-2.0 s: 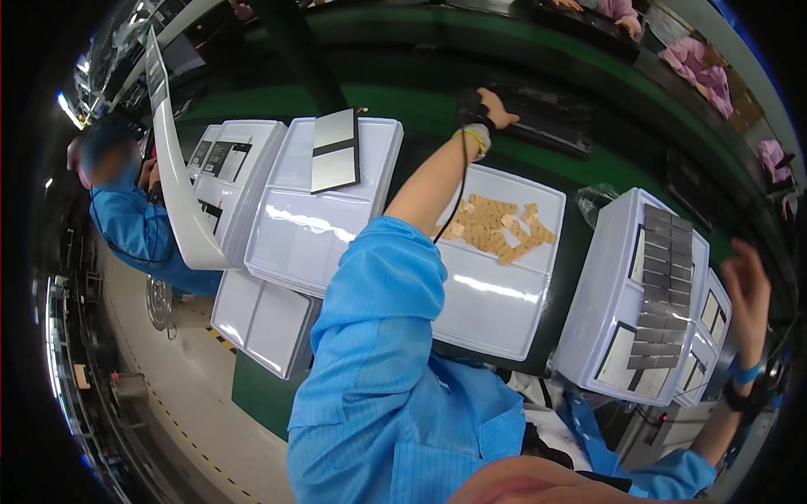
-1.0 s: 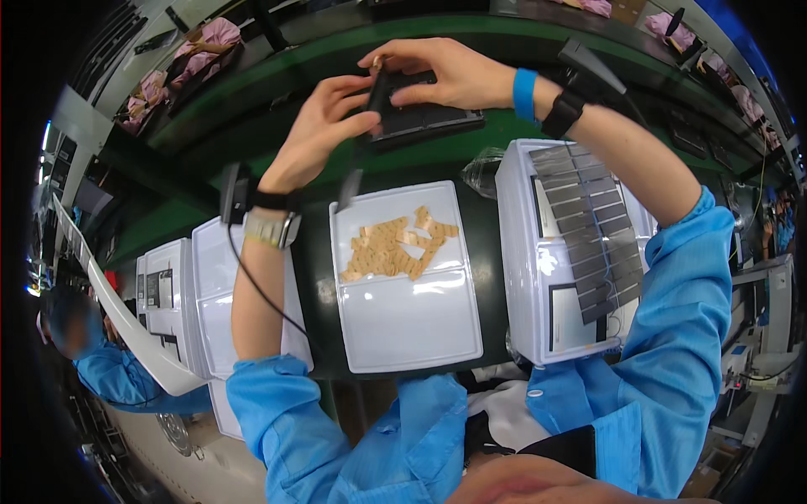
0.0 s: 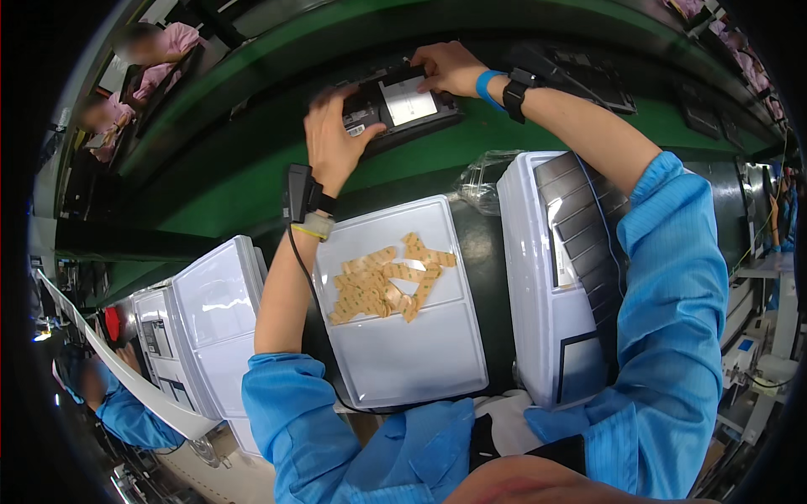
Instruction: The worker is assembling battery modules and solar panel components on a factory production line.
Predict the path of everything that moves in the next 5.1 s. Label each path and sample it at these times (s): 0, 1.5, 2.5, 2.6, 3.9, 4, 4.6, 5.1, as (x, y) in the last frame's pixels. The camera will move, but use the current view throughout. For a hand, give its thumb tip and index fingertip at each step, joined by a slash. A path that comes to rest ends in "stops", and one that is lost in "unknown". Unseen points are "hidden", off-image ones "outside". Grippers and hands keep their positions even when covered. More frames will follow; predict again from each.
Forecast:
black and silver battery pack: (391, 107) (300, 194) stops
black and silver battery pack: hidden hidden (239, 424) (239, 424) (235, 375) (252, 372) (346, 318) (333, 340)
white plastic tray: (221, 328) (235, 359) (247, 451) (256, 450) (282, 494) stops
left hand: (376, 124)/(351, 89) (208, 269)/(196, 267) (260, 482)/(261, 480) (268, 475)/(270, 475) (230, 347)/(187, 334) (245, 336)/(198, 322) (329, 272)/(306, 239) (323, 293)/(299, 236)
right hand: (420, 91)/(414, 66) (400, 108)/(381, 97) (406, 384)/(389, 375) (408, 382)/(390, 373) (348, 348)/(326, 314) (343, 342)/(318, 302) (395, 250)/(379, 236) (398, 246)/(381, 234)

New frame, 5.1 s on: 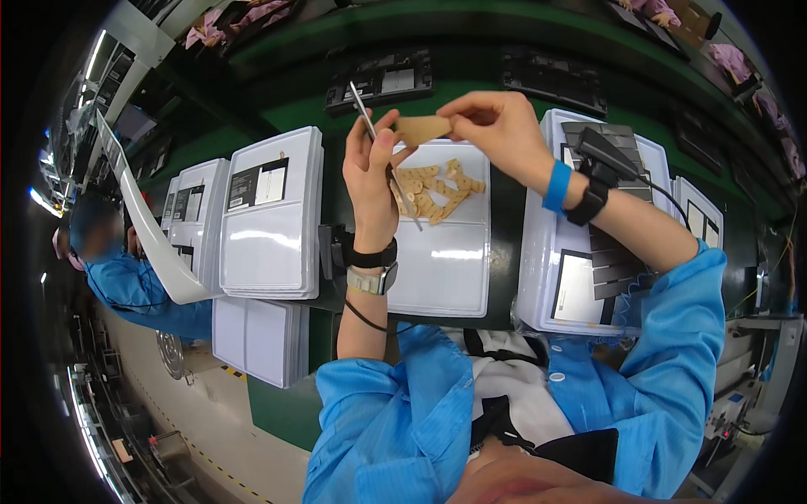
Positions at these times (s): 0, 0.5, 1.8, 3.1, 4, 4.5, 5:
black and silver battery pack: (383, 154) (356, 155) (366, 103) (520, 74) (513, 81) (482, 75) (482, 75)
black and silver battery pack: (257, 185) (257, 185) (257, 185) (257, 185) (257, 185) (256, 191) (306, 140)
tan backing paper strips: (422, 127) (425, 150) hidden hidden hidden hidden hidden
left hand: (386, 133)/(375, 114) (338, 139)/(358, 114) (383, 120)/(355, 71) (497, 99)/(492, 49) (495, 99)/(480, 67) (272, 189)/(265, 158) (310, 123)/(276, 108)
right hand: (446, 126)/(436, 119) (438, 156)/(431, 146) (447, 64)/(446, 61) (541, 74)/(544, 66) (536, 108)/(542, 86) (544, 61)/(532, 51) (411, 104)/(406, 90)

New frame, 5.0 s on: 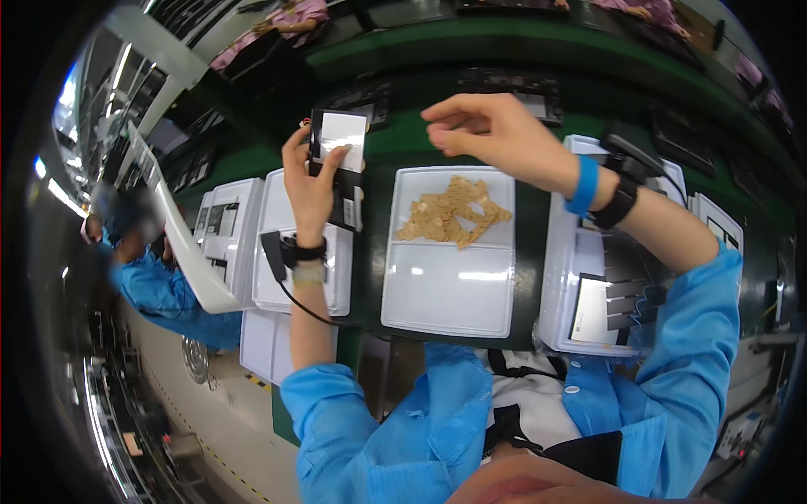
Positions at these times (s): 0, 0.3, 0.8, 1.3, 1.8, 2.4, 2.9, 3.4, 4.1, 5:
black and silver battery pack: (338, 166) (426, 173) (450, 168) (433, 167) (395, 175) (370, 168) (453, 120) (597, 82) (619, 115) (594, 121)
black device chassis: (683, 139) (683, 139) (683, 139) (683, 139) (683, 139) (683, 139) (658, 132) (616, 122) (605, 118) (591, 116)
left hand: (342, 150)/(309, 134) (429, 152)/(396, 131) (465, 156)/(422, 133) (442, 147)/(412, 132) (382, 158)/(385, 136) (338, 149)/(375, 122) (454, 111)/(459, 94) (598, 101)/(599, 56) (590, 123)/(592, 113) (570, 133)/(580, 91)
right hand: (435, 136)/(430, 122) (467, 128)/(461, 115) (476, 159)/(470, 151) (463, 191)/(460, 181) (452, 223)/(447, 212) (473, 221)/(471, 209) (675, 147)/(692, 153) (625, 92)/(633, 82) (633, 119)/(641, 103) (611, 143)/(617, 107)

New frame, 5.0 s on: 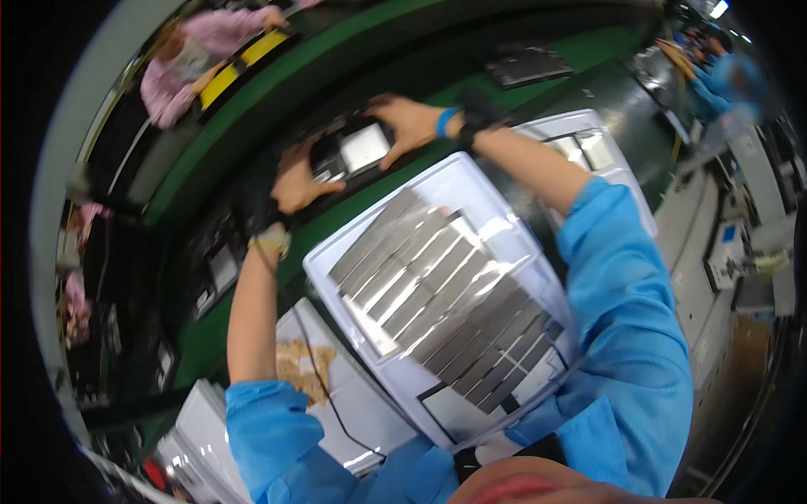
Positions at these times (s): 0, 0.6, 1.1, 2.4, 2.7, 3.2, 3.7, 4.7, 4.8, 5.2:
black and silver battery pack: (352, 154) (338, 163) (263, 267) stops
black and silver battery pack: hidden hidden hidden outside outside (259, 498) (227, 458) (232, 438) (226, 437) (220, 453)
white plastic tray: (206, 435) (206, 435) (206, 435) outside outside outside stops
tan backing paper strips: hidden hidden hidden hidden hidden hidden hidden (226, 344) (246, 376) (241, 372)
black device chassis: (345, 151) (333, 157) (252, 254) stops
left hand: (338, 186)/(319, 133) (323, 188)/(302, 159) (200, 363)/(191, 346) outside outside (281, 489)/(240, 473) (212, 404)/(181, 394) (232, 387)/(209, 352) (228, 386)/(203, 357) (217, 404)/(199, 363)
right hand: (384, 160)/(366, 114) (374, 172)/(368, 144) (428, 63)/(418, 64) (342, 387)/(319, 377) (359, 393)/(337, 380) (358, 424)/(346, 406) (251, 411)/(230, 375) (245, 345)/(235, 336) (256, 375)/(245, 364) (265, 369)/(254, 362)

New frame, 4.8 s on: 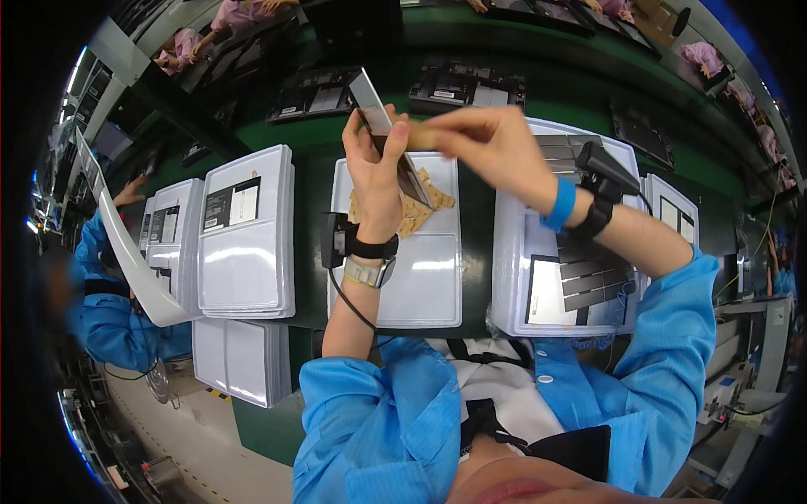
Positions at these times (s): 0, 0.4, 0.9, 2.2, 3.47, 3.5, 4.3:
black and silver battery pack: (390, 136) (361, 143) (362, 164) (636, 111) (618, 124) (613, 121) (572, 105)
tan backing paper strips: (422, 135) (411, 133) (403, 198) hidden hidden hidden hidden
left hand: (402, 125)/(370, 105) (369, 130)/(364, 105) (334, 148)/(346, 119) (541, 122)/(571, 51) (558, 113)/(545, 105) (556, 116)/(546, 108) (535, 127)/(536, 83)
right hand: (439, 138)/(430, 127) (441, 145)/(430, 137) (414, 196)/(410, 186) (602, 78)/(600, 50) (632, 136)/(643, 131) (627, 134)/(639, 128) (571, 127)/(581, 100)

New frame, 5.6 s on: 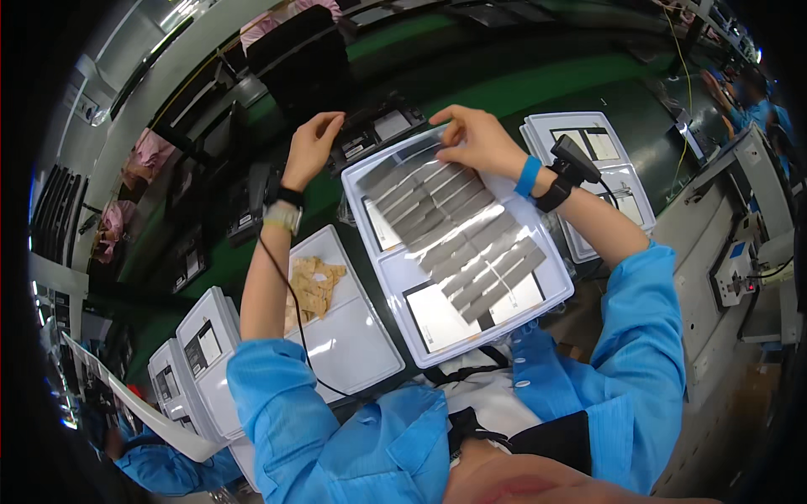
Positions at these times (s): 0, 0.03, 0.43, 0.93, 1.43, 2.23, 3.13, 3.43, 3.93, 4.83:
clear sheet of dark strips: (451, 229) (452, 225) (398, 260) (400, 288) (422, 294) (420, 298) (433, 282) (427, 294) (411, 307) (422, 325)
black adhesive strip: hidden hidden hidden (413, 195) (433, 174) (437, 173) hidden hidden hidden hidden
black adhesive strip: hidden hidden hidden hidden hidden hidden hidden hidden (418, 221) (493, 223)
left hand: (345, 124)/(342, 118) (347, 126)/(345, 118) (376, 200)/(387, 173) (410, 213)/(395, 192) (427, 211)/(407, 190) (430, 219)/(426, 176) (415, 213)/(407, 176) (398, 235)/(379, 216) (381, 241)/(363, 228) (369, 279)/(373, 272)
right hand: (436, 154)/(434, 124) (437, 152)/(435, 126) (431, 176)/(428, 160) (423, 193)/(415, 165) (457, 160)/(445, 137) (454, 162)/(447, 139) (438, 209)/(423, 170) (426, 214)/(409, 174) (401, 231)/(383, 193) (512, 215)/(496, 169)

